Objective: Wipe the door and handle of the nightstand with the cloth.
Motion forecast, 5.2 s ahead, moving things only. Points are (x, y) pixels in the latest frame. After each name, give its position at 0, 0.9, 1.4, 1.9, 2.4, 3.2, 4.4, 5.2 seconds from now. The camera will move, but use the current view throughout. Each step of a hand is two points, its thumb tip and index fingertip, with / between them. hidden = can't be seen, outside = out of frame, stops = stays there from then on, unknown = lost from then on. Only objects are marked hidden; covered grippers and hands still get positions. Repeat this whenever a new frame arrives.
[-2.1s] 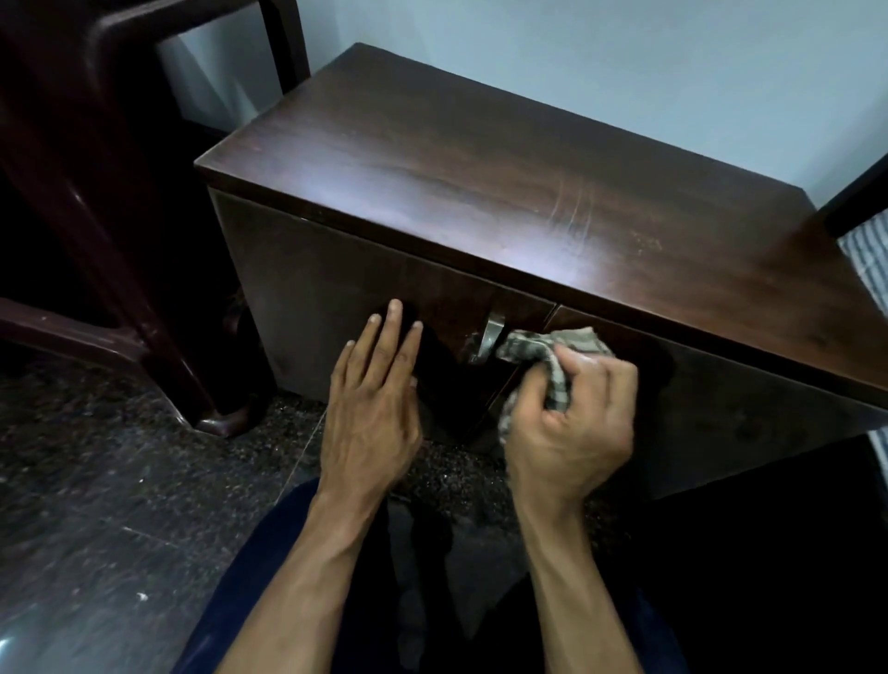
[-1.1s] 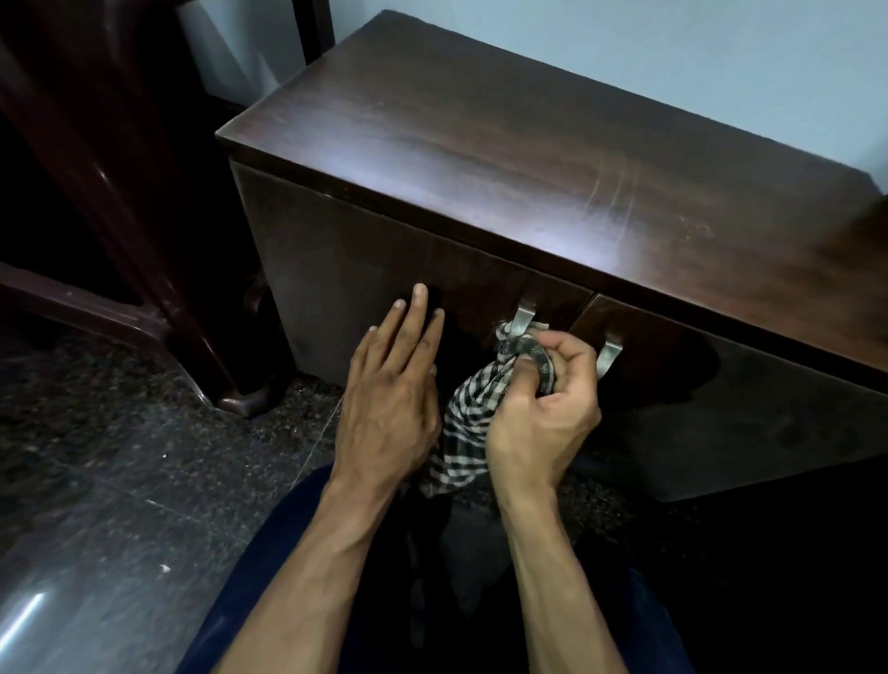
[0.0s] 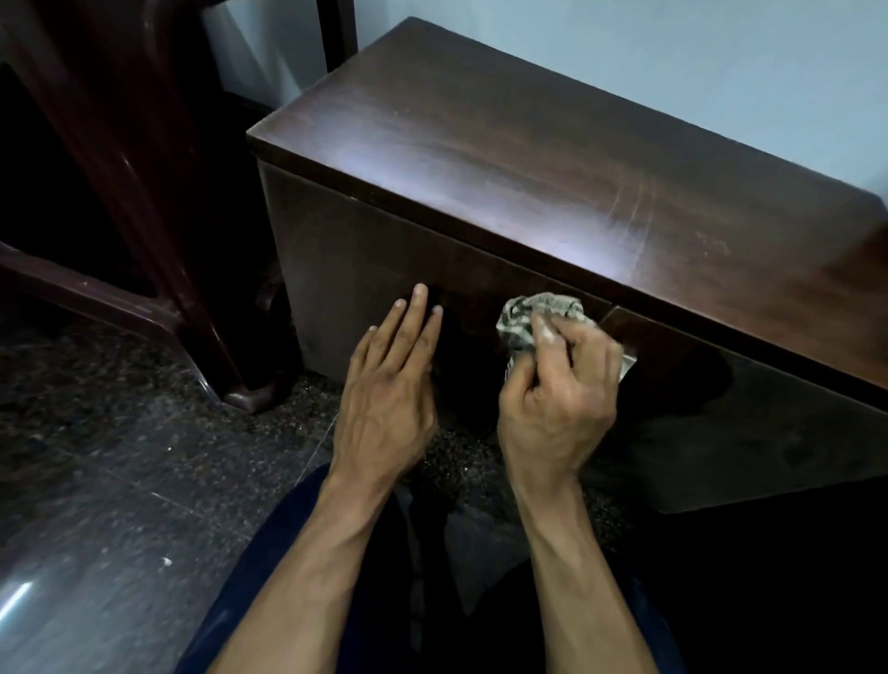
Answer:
black and white checkered cloth: (544, 327) (490, 366) (477, 372) (465, 377) (521, 335) (526, 336) (510, 361) (491, 391)
left hand: (419, 374)/(434, 307) (407, 364)/(404, 301) (403, 361)/(403, 299) (382, 374)/(398, 297) (392, 377)/(402, 298) (406, 365)/(402, 301) (411, 366)/(404, 302) (395, 370)/(403, 302)
right hand: (553, 342)/(543, 322) (495, 404)/(494, 356) unknown

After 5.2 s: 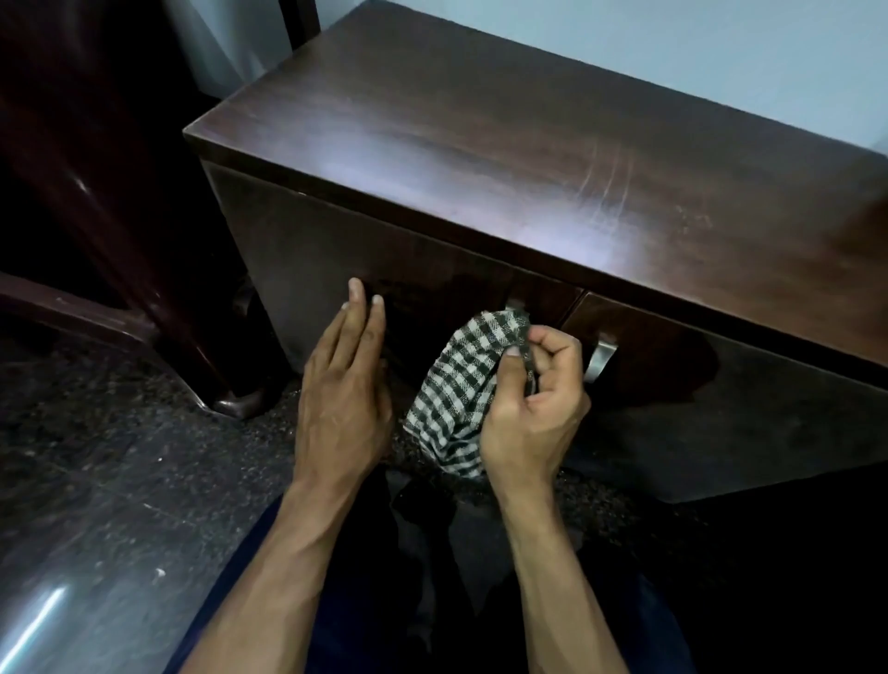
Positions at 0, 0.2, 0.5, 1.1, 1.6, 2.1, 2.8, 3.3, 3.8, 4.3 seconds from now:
black and white checkered cloth: (465, 389) (475, 396) (494, 346) (488, 392) (547, 393) (560, 389) (555, 423) (516, 339) (419, 258) (349, 229)
left hand: (370, 371)/(372, 300) (377, 367)/(373, 300) (378, 369)/(375, 301) (377, 368)/(374, 301) (385, 369)/(373, 301) (387, 370)/(372, 302) (409, 407)/(398, 343) (283, 256)/(287, 174) (149, 197)/(248, 115) (124, 182)/(223, 103)
right hand: (512, 348)/(523, 334) (513, 369)/(512, 354) (520, 340)/(508, 323) (500, 387)/(484, 371) (601, 370)/(586, 354) (629, 363)/(628, 341) (577, 405)/(561, 386) (571, 338)/(602, 256) (391, 295)/(414, 236) (351, 265)/(351, 194)

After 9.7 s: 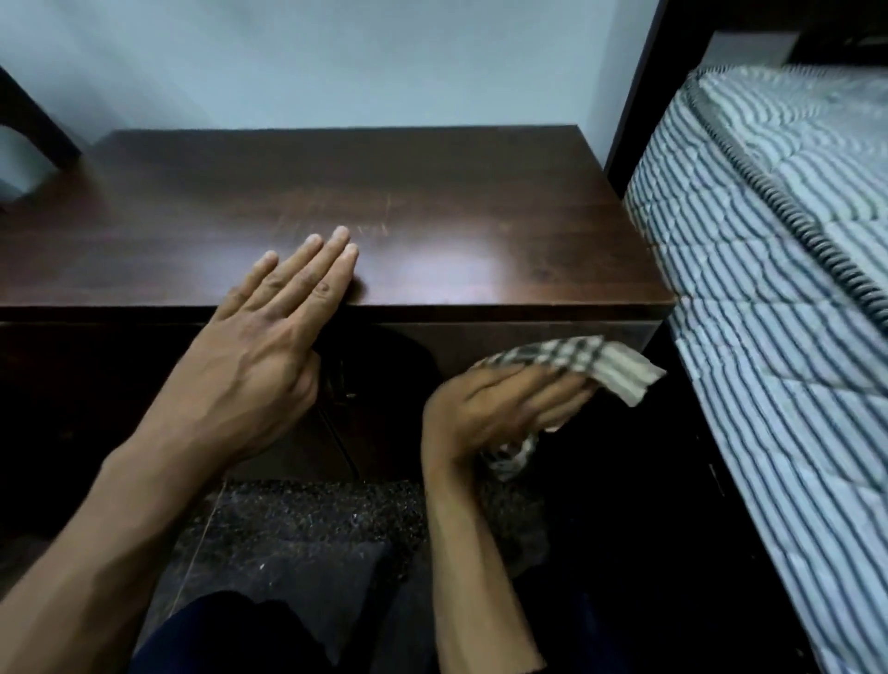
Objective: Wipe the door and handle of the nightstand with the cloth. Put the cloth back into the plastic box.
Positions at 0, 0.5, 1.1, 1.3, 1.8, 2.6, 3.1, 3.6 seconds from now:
black and white checkered cloth: hidden (433, 334) (434, 318) (585, 281) (513, 237) (145, 166) outside outside

